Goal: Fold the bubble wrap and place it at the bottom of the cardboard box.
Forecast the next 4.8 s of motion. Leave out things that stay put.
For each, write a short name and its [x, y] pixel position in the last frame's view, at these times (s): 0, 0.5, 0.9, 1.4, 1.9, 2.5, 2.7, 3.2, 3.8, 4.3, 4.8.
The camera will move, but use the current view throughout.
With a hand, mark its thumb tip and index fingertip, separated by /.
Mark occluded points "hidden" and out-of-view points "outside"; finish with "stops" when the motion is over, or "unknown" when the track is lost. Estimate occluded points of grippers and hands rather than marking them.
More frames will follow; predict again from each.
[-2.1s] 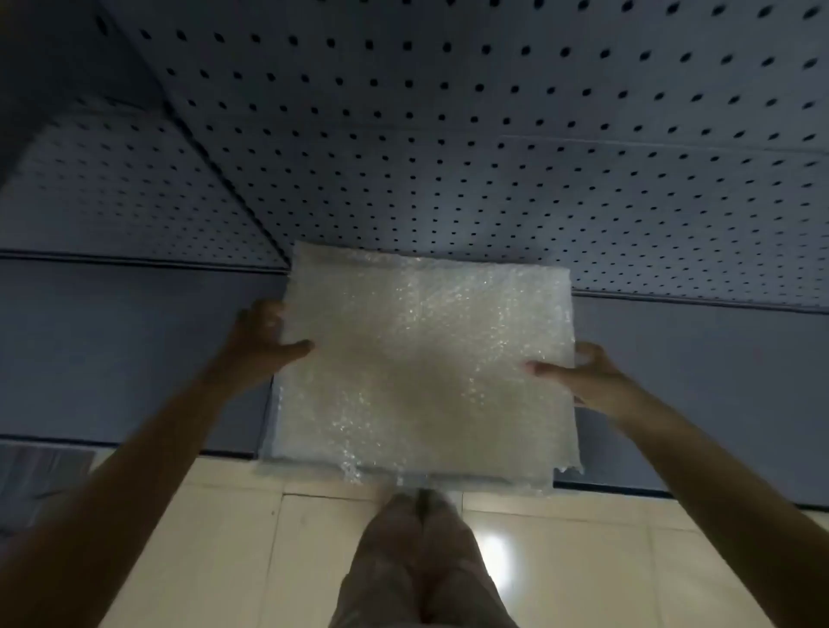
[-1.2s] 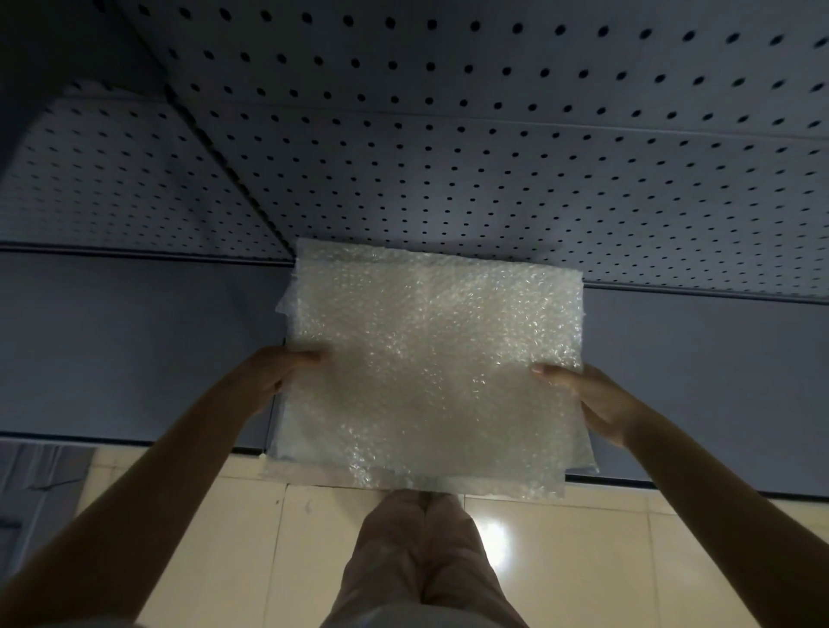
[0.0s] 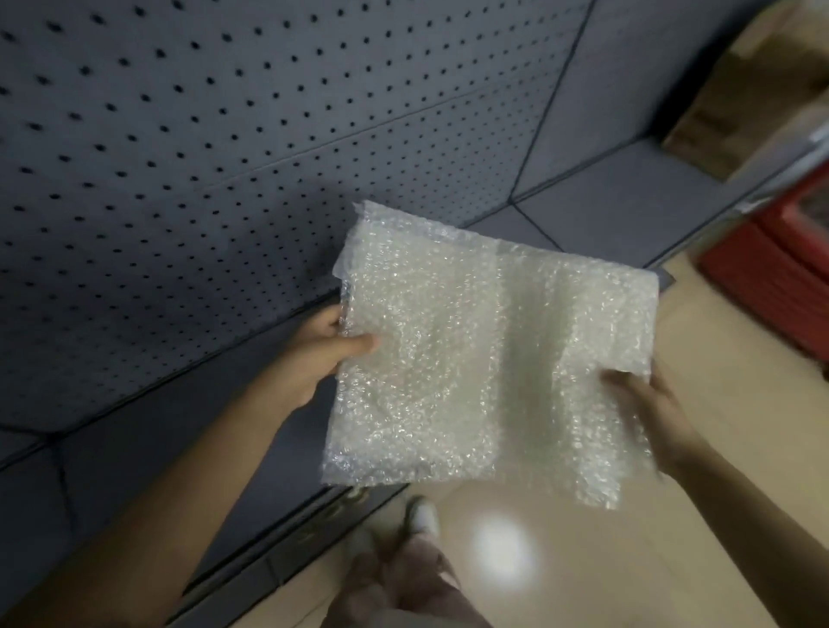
stack of bubble wrap sheets: [492, 359] [736, 380] outside outside outside outside outside [794, 170] [717, 149] [678, 161] [696, 148]
left hand: [380, 340]/[376, 314] [597, 311]/[601, 288] [733, 297]/[739, 276] outside outside [788, 197]/[781, 190] [751, 190]/[733, 185] [704, 199]/[690, 203] [642, 181]/[629, 181] [606, 204]/[597, 211] [620, 189]/[591, 182]
right hand: [601, 370]/[607, 346] [815, 438]/outside outside outside outside outside outside [789, 163]/[774, 146] [717, 140]/[711, 132] [689, 149]/[685, 139] [704, 136]/[702, 139]

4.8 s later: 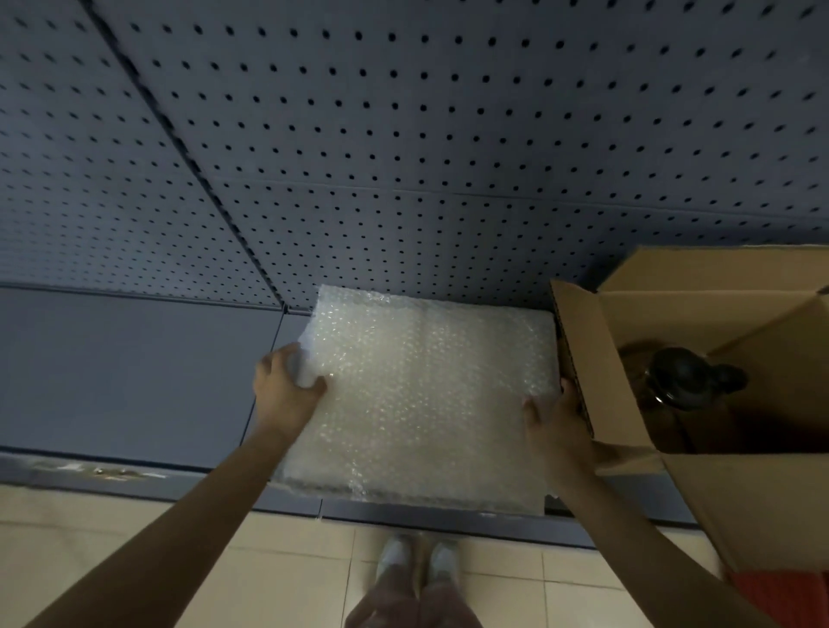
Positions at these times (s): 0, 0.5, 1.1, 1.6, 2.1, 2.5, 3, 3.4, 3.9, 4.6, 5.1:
bubble wrap sheet: hidden [423, 399] [420, 400] [396, 384] [369, 386] [357, 388] [362, 402] [363, 397] [355, 401] [410, 373] [400, 428]
left hand: [325, 379]/[299, 347] [436, 443]/[441, 404] [432, 454]/[442, 414] [336, 341]/[364, 348] [343, 358]/[349, 362] [333, 358]/[341, 368] [326, 379]/[356, 323] [348, 372]/[369, 332] [332, 372]/[352, 327] [352, 364]/[383, 320] [351, 454]/[364, 398]
right hand: [528, 395]/[555, 399] [542, 433]/[547, 438] [510, 423]/[519, 408] [332, 412]/[370, 370] [329, 413]/[355, 376] [351, 403]/[348, 353] [351, 424]/[352, 370] [348, 424]/[360, 381] [373, 408]/[405, 400] [461, 361]/[439, 341] [424, 471]/[439, 422]

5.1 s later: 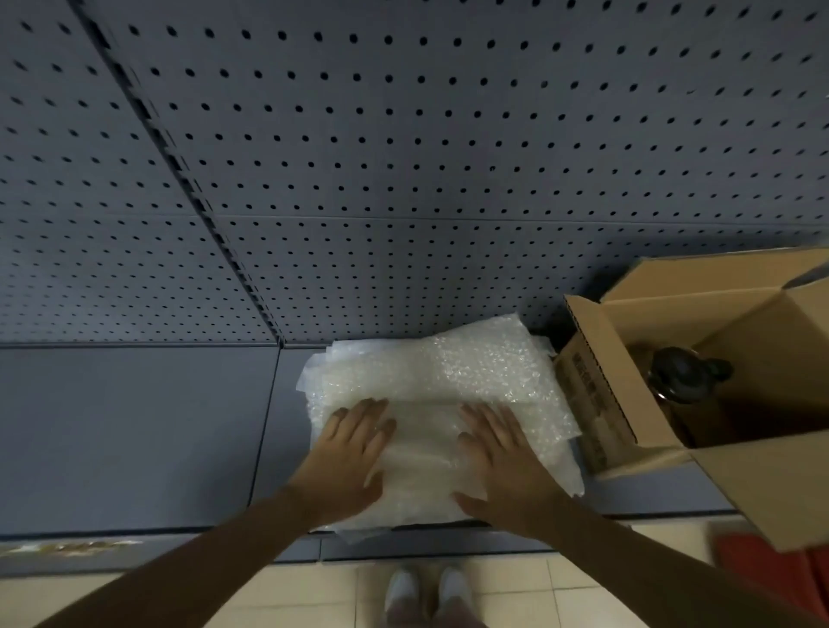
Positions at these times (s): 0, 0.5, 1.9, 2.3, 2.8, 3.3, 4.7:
bubble wrap sheet: [425, 453] [425, 440] [813, 256] outside [808, 382] [778, 409] [745, 415]
left hand: [377, 487]/[383, 427] [372, 482]/[401, 406] [728, 269]/[746, 193] outside/[828, 279] [741, 393]/[725, 340] [702, 411]/[705, 379] [691, 431]/[673, 396]
right hand: [456, 495]/[461, 442] [464, 476]/[454, 427] outside outside outside/[781, 342] [822, 395]/[766, 377] [790, 431]/[744, 400]

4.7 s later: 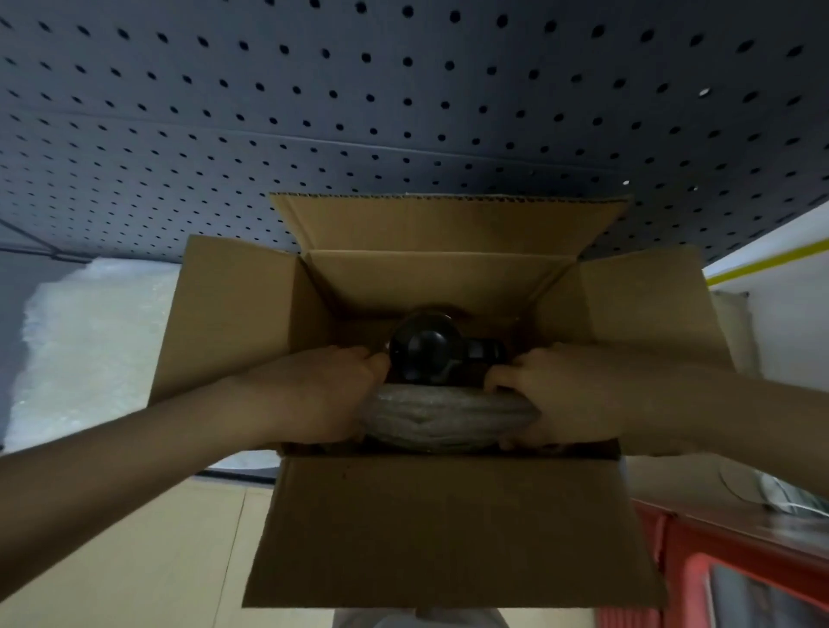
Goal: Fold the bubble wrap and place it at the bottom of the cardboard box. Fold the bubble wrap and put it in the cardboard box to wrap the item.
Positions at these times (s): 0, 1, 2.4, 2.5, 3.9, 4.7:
bubble wrap sheet: [447, 417] [435, 420] [424, 422] stops
left hand: [375, 424]/[389, 379] [385, 416]/[381, 385] [340, 376]/[349, 331] [307, 360]/[314, 312] [103, 381]/[142, 342] [107, 382]/[146, 341]
right hand: [497, 444]/[485, 396] [480, 411]/[476, 411] [451, 404]/[436, 361] [414, 400]/[403, 348] [203, 369]/[220, 354] [196, 322]/[254, 303]

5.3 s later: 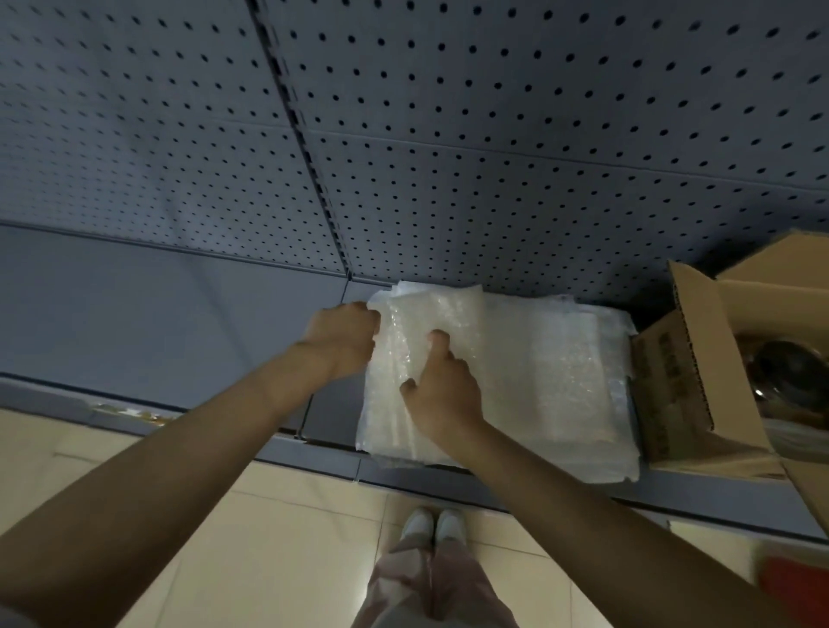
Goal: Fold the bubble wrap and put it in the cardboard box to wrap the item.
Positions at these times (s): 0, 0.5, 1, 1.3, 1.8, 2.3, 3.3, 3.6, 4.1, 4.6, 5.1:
bubble wrap sheet: [421, 369] [419, 372] [455, 374] [475, 350] [468, 395] [479, 353] [476, 353] [476, 327] [482, 287] [691, 174] outside
left hand: [364, 334]/[372, 326] [391, 373]/[417, 352] [412, 359]/[423, 337] [439, 341]/[470, 284] [445, 409]/[451, 349] [440, 360]/[464, 325] [423, 358]/[472, 310] [429, 334]/[468, 292] [424, 305]/[464, 245] [601, 199]/[641, 102] outside
right hand: [408, 375]/[430, 330] [437, 382]/[428, 370] [490, 363]/[494, 334] [515, 338]/[502, 313] [494, 444]/[495, 395] [513, 359]/[502, 324] [502, 368]/[489, 317] [494, 366]/[494, 290] [532, 311]/[528, 271] [779, 212]/[757, 134] outside

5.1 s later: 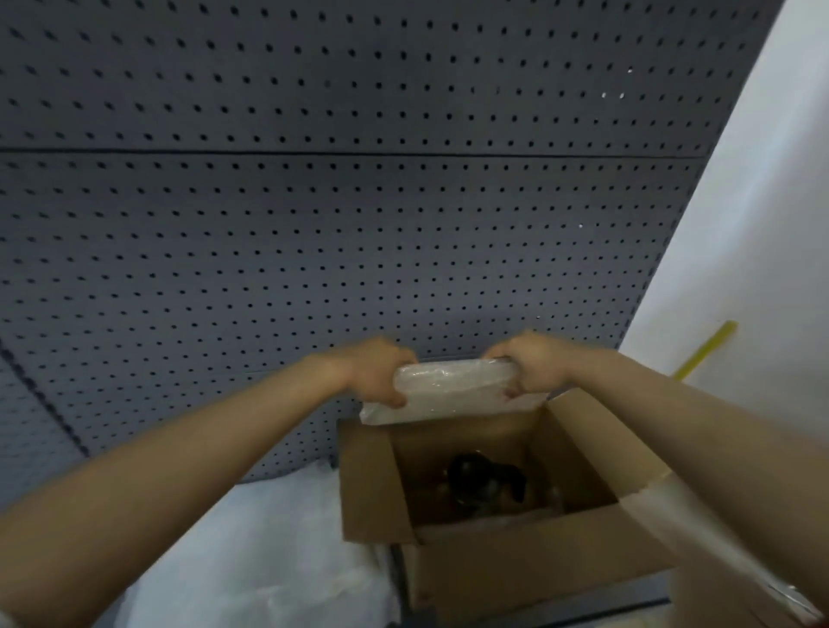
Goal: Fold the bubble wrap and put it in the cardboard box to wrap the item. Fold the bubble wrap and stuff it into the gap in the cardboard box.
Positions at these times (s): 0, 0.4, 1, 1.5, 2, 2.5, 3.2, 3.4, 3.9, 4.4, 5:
bubble wrap sheet: [453, 390] [472, 420] [479, 434] [479, 436] [477, 445] [459, 452] [452, 465] [453, 468] [457, 474] [448, 470] [448, 470]
left hand: [410, 400]/[420, 363] [446, 417]/[448, 386] [439, 427]/[441, 407] [441, 430]/[451, 401] [443, 438]/[449, 413] [432, 443]/[446, 416] [430, 443]/[435, 448] [429, 459]/[433, 454] [434, 454]/[436, 457] [415, 452]/[419, 444] [290, 457]/[297, 435]
right hand: [499, 395]/[477, 365] [525, 417]/[502, 393] [503, 485]/[499, 471] [488, 481]/[482, 454] [496, 483]/[484, 455] [510, 428]/[491, 419] [493, 437]/[483, 441] [496, 442]/[494, 446] [496, 454]/[493, 456] [512, 430]/[515, 435] [421, 418]/[412, 426]

